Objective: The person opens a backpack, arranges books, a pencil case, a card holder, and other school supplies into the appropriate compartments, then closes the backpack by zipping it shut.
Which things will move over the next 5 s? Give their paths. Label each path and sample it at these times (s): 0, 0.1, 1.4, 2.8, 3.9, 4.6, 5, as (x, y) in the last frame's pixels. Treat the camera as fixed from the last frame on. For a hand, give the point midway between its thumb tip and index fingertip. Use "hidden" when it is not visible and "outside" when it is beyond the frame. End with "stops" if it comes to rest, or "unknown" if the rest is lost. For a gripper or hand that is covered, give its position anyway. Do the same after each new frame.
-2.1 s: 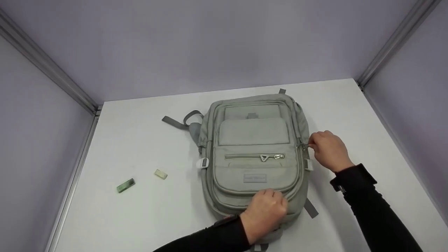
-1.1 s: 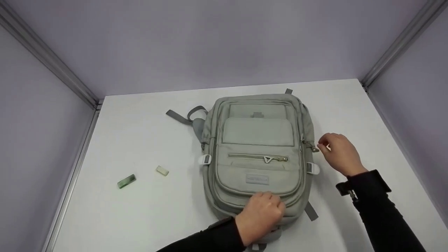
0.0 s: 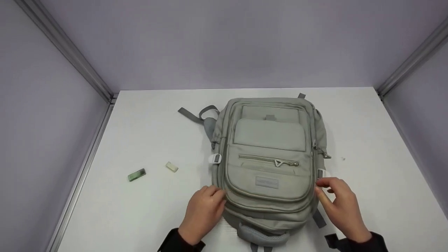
left hand: (226, 195) (220, 194) (238, 187) (239, 188) (238, 188) (254, 206) (249, 201)
right hand: (315, 183) (314, 181) (321, 157) (298, 217) (245, 208) (286, 199) (281, 202)

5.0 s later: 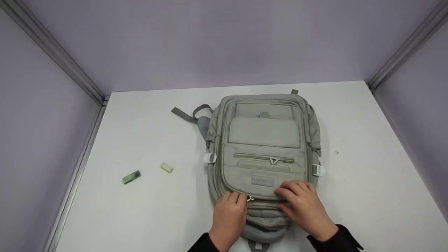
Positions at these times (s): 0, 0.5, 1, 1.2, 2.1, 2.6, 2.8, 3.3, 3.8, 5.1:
green eraser: (132, 176) (132, 176) (132, 176) (132, 176) (132, 176) (132, 176) (131, 177) (131, 177) (180, 175) (250, 166)
left hand: (246, 198) (239, 199) (215, 178) (214, 167) (217, 139) (182, 157) (153, 162) (134, 175) (183, 173) (219, 173)
right hand: (277, 197) (276, 194) (278, 191) (278, 191) (285, 183) (289, 175) (291, 170) (292, 167) (293, 159) (295, 145)

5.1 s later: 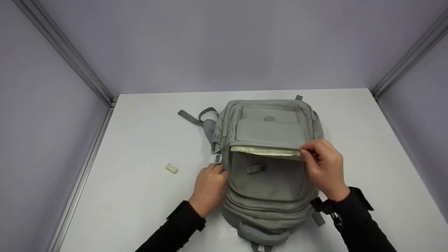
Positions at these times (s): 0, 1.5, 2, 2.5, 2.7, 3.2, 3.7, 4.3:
small cream eraser: (172, 169) (222, 177) (248, 180) (276, 184) (276, 184) hidden hidden hidden
left hand: (224, 174) (221, 176) (282, 184) (264, 185) (236, 177) (219, 148) (221, 153) unknown
right hand: (301, 147) (301, 148) (301, 153) (302, 156) (300, 159) (293, 185) (283, 200) unknown

